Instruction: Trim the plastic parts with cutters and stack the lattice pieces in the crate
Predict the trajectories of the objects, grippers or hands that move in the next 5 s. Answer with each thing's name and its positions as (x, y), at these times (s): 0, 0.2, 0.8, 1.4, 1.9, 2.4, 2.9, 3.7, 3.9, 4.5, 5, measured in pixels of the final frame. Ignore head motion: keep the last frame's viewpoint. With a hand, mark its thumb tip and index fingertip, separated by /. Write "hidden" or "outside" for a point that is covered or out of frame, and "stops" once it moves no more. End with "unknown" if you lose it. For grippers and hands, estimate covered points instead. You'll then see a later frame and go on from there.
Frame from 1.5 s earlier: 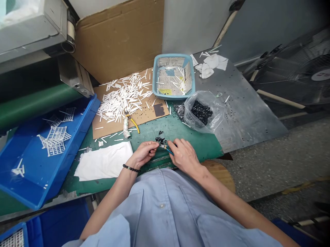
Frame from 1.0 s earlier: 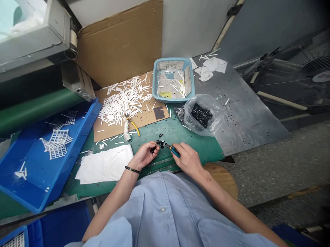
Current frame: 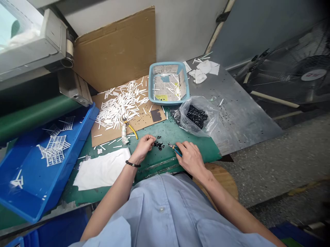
blue-handled cutters: (176, 150) (173, 150) (166, 153) (165, 155) (174, 149) (174, 149) (170, 151) (169, 154) (167, 154) (171, 155) (174, 161)
handful of small black plastic parts: (149, 149) (149, 148) (152, 152) hidden hidden hidden (154, 150) hidden hidden (154, 152) (155, 157)
right hand: (179, 152)/(177, 145) (175, 152)/(173, 144) (168, 155)/(165, 147) (170, 155)/(167, 153) (174, 150)/(173, 145) (175, 151)/(174, 144) (171, 152)/(168, 144) (171, 155)/(168, 147) (171, 156)/(168, 148) (170, 156)/(168, 148) (173, 160)/(169, 150)

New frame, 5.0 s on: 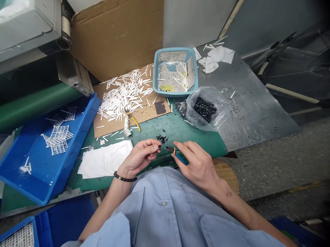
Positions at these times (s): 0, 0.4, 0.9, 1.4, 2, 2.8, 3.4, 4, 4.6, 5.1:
blue-handled cutters: (178, 155) (180, 153) (181, 152) (183, 150) (217, 165) (196, 151) (172, 147) (166, 154) (177, 148) (182, 146)
handful of small black plastic parts: (158, 150) (151, 149) (145, 146) (148, 142) hidden hidden hidden hidden hidden hidden
handful of small black plastic parts: hidden hidden hidden hidden hidden hidden (156, 144) (152, 151) (150, 144) (155, 145)
left hand: (159, 146)/(161, 147) (151, 146)/(155, 144) (136, 133)/(155, 131) (138, 129)/(156, 130) (217, 94)/(218, 88) (165, 130)/(166, 131) (156, 145)/(156, 140) (152, 152)/(152, 146) (150, 142)/(152, 143) (156, 138)/(158, 139)
right hand: (176, 154)/(173, 144) (178, 153)/(174, 144) (178, 151)/(175, 142) (180, 151)/(178, 142) (212, 164)/(214, 155) (194, 151)/(193, 142) (174, 148)/(171, 137) (168, 154)/(163, 142) (176, 149)/(175, 142) (183, 147)/(184, 142)

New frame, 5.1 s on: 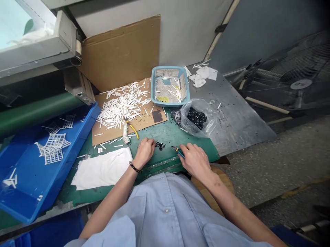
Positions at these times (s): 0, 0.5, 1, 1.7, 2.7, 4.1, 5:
blue-handled cutters: (179, 152) (169, 155) (168, 157) (168, 158) (178, 154) (167, 158) (174, 155)
handful of small black plastic parts: (154, 151) (159, 151) (160, 155) (157, 153) hidden (157, 155) (157, 143)
left hand: (154, 145)/(156, 146) (159, 151)/(160, 148) (161, 155)/(160, 153) (157, 154)/(158, 151) (157, 147)/(158, 148) (159, 156)/(158, 154) (156, 145)/(156, 146)
right hand: (180, 153)/(181, 149) (170, 156)/(169, 148) (173, 158)/(171, 156) (169, 159)/(168, 150) (180, 156)/(179, 149) (169, 160)/(167, 152) (175, 156)/(173, 151)

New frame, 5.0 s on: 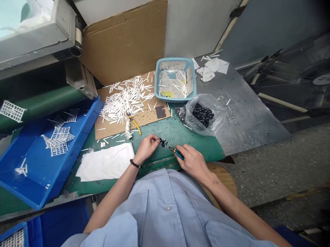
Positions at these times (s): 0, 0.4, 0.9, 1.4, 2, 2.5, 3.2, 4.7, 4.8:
blue-handled cutters: (177, 152) (178, 154) (169, 156) (169, 155) (169, 158) (168, 158) (182, 148) (169, 152) (169, 152)
handful of small black plastic parts: (159, 140) (160, 146) (161, 155) (160, 154) (159, 156) (160, 156) hidden (161, 148) (161, 148)
left hand: (159, 142)/(159, 142) (157, 143)/(158, 144) (164, 156)/(163, 158) (160, 151)/(158, 155) (160, 154)/(156, 159) (162, 154)/(157, 159) (160, 138)/(162, 138) (163, 147)/(158, 150) (163, 147)/(158, 150)
right hand: (177, 154)/(176, 148) (178, 156)/(177, 150) (167, 157)/(161, 153) (168, 156)/(163, 150) (171, 159)/(168, 151) (175, 158)/(171, 156) (183, 150)/(183, 144) (173, 154)/(171, 144) (174, 154)/(171, 147)

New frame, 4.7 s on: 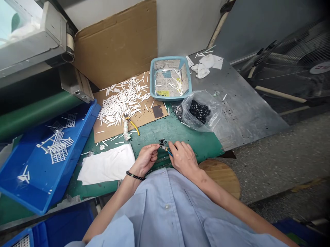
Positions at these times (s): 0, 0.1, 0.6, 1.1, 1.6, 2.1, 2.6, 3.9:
blue-handled cutters: (168, 150) (168, 151) (171, 150) (179, 152) (174, 152) (170, 154) (169, 155) (175, 151)
left hand: (161, 145)/(156, 149) (161, 146)/(157, 149) (155, 147)/(155, 147) (160, 141)/(161, 139) (157, 143)/(157, 141) (159, 147)/(159, 145) (161, 150)/(162, 148) (162, 139)/(161, 143)
right hand: (172, 152)/(169, 143) (172, 152)/(170, 145) (171, 151)/(170, 146) (178, 155)/(173, 148) (174, 159)/(170, 145) (172, 158)/(167, 145) (174, 160)/(168, 149) (176, 155)/(174, 144)

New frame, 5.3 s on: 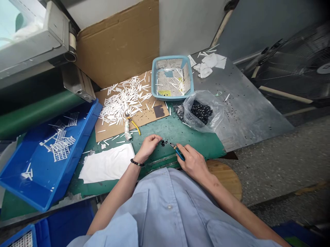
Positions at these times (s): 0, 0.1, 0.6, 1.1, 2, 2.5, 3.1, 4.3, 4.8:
blue-handled cutters: (178, 152) (179, 151) (177, 151) (173, 150) (172, 153) (171, 154) (172, 155) (173, 153) (186, 150)
handful of small black plastic parts: hidden hidden (158, 142) (163, 145) (156, 149) (161, 147) (162, 146) (160, 146) (154, 147)
left hand: (161, 139)/(161, 140) (162, 140)/(164, 140) (160, 143)/(163, 143) (164, 147)/(162, 147) (162, 147)/(157, 148) (162, 148)/(161, 147) (163, 146)/(160, 149) (162, 146)/(158, 149) (156, 144)/(157, 144)
right hand: (179, 154)/(177, 145) (180, 154)/(177, 144) (178, 154)/(176, 145) (173, 153)/(170, 143) (174, 156)/(171, 145) (175, 157)/(171, 147) (174, 158)/(172, 146) (173, 157)/(171, 148) (189, 154)/(187, 144)

